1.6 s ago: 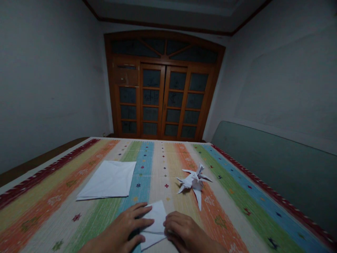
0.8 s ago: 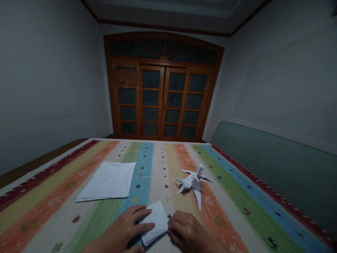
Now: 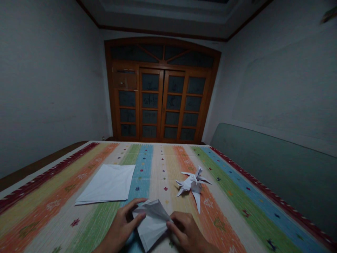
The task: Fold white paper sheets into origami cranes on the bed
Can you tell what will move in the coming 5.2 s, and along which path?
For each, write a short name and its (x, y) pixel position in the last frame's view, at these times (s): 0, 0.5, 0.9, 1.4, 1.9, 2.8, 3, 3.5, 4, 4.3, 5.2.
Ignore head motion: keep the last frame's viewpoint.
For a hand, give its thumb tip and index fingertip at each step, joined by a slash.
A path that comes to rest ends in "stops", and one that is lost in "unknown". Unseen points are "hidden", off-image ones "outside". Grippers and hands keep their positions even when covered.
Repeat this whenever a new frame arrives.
partly folded white origami paper: (151, 223) (150, 227) (151, 228) (153, 226) (152, 228) (155, 231) (155, 231) (158, 231) (159, 231) (160, 232) (157, 231)
left hand: (147, 212)/(148, 202) (146, 208)/(144, 209) (142, 219)/(148, 221) (151, 245)/(155, 230) (138, 231)/(152, 219) (143, 222)/(151, 209) (137, 232)/(152, 211) (145, 232)/(156, 211) (148, 224)/(154, 211) (151, 235)/(158, 217) (148, 228)/(157, 208)
right hand: (167, 223)/(169, 230) (162, 243)/(170, 248) (162, 245)/(165, 245) (165, 239)/(160, 235) (168, 235)/(163, 226) (172, 233)/(161, 216) (175, 239)/(159, 215) (175, 239)/(160, 209) (177, 235)/(165, 205) (175, 230)/(166, 205) (168, 233)/(159, 212)

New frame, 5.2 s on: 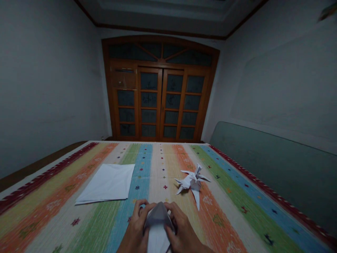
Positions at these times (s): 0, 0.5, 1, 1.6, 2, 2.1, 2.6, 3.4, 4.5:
partly folded white origami paper: (157, 228) (156, 225) (156, 227) (157, 228) (155, 226) (155, 227) (154, 229) (155, 230) (157, 216)
left hand: (148, 226)/(156, 206) (149, 221)/(151, 201) (147, 220)/(154, 209) (148, 219)/(149, 221) (151, 220)/(152, 214) (150, 221)/(154, 214) (152, 221)/(159, 219) (145, 234)/(153, 233) (152, 220)/(155, 224)
right hand: (168, 230)/(159, 210) (167, 230)/(165, 202) (172, 229)/(164, 203) (169, 226)/(163, 206) (166, 232)/(161, 210) (166, 234)/(161, 211) (168, 235)/(157, 215) (167, 236)/(156, 234) (169, 230)/(163, 210)

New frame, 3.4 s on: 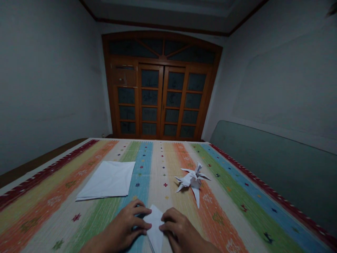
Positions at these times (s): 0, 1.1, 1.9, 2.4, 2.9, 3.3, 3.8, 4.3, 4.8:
partly folded white origami paper: (155, 226) (157, 213) (158, 216) (158, 218) (160, 217) (160, 220) (160, 221) (160, 216) (160, 210)
left hand: (145, 230)/(153, 229) (152, 217)/(155, 221) (150, 218)/(152, 219) (150, 216)/(160, 209) (153, 217)/(155, 217) (153, 220)/(156, 219) (152, 222)/(158, 227) (149, 220)/(155, 226) (146, 218)/(155, 221)
right hand: (167, 233)/(156, 231) (169, 226)/(162, 208) (171, 219)/(167, 211) (169, 218)/(162, 214) (171, 218)/(169, 218) (172, 219)/(169, 216) (172, 220)/(168, 217) (168, 223)/(165, 221) (172, 212)/(170, 218)

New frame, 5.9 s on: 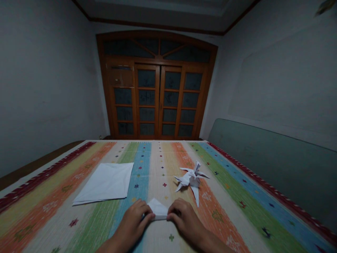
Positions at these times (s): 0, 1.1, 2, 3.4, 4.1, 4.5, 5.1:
partly folded white origami paper: (158, 209) (160, 217) (159, 221) (160, 219) (160, 221) (160, 221) (156, 227)
left hand: (152, 215)/(152, 220) (153, 223)/(155, 223) (155, 219)/(164, 214) (147, 234)/(164, 225) (150, 223)/(159, 220) (152, 227)/(159, 223) (150, 225)/(157, 226)
right hand: (170, 217)/(168, 218) (167, 216)/(164, 214) (168, 215)/(158, 212) (172, 225)/(163, 221) (168, 223)/(165, 225) (169, 223)/(164, 222) (172, 219)/(166, 222)

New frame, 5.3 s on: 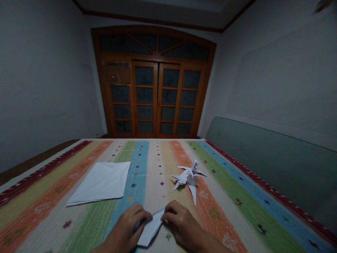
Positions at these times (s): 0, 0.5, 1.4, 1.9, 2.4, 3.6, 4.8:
partly folded white origami paper: (151, 228) (152, 229) (156, 225) (157, 224) (155, 224) (156, 226) (154, 227)
left hand: (146, 220)/(154, 222) (147, 224)/(152, 217) (147, 223)/(152, 214) (146, 227)/(146, 225) (144, 231)/(150, 229) (147, 232)/(149, 220) (141, 223)/(150, 233)
right hand: (167, 221)/(160, 223) (163, 232)/(159, 225) (165, 225)/(160, 215) (163, 234)/(162, 207) (168, 233)/(156, 231) (164, 230)/(162, 217) (167, 225)/(159, 228)

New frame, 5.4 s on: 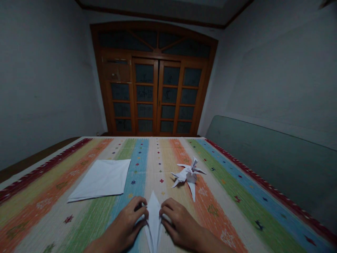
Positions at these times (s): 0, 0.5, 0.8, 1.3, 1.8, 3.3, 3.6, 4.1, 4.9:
left hand: (143, 218)/(150, 221) (145, 228)/(147, 226) (146, 229)/(147, 225) (147, 232)/(149, 225) (147, 232)/(150, 226) (146, 211)/(150, 198) (147, 211)/(149, 214) (148, 217)/(148, 208) (151, 216)/(153, 212)
right hand: (164, 222)/(158, 220) (162, 225)/(158, 222) (161, 231)/(158, 222) (159, 233)/(157, 222) (160, 230)/(157, 222) (161, 213)/(157, 197) (163, 213)/(158, 205) (161, 217)/(159, 209) (159, 218)/(158, 198)

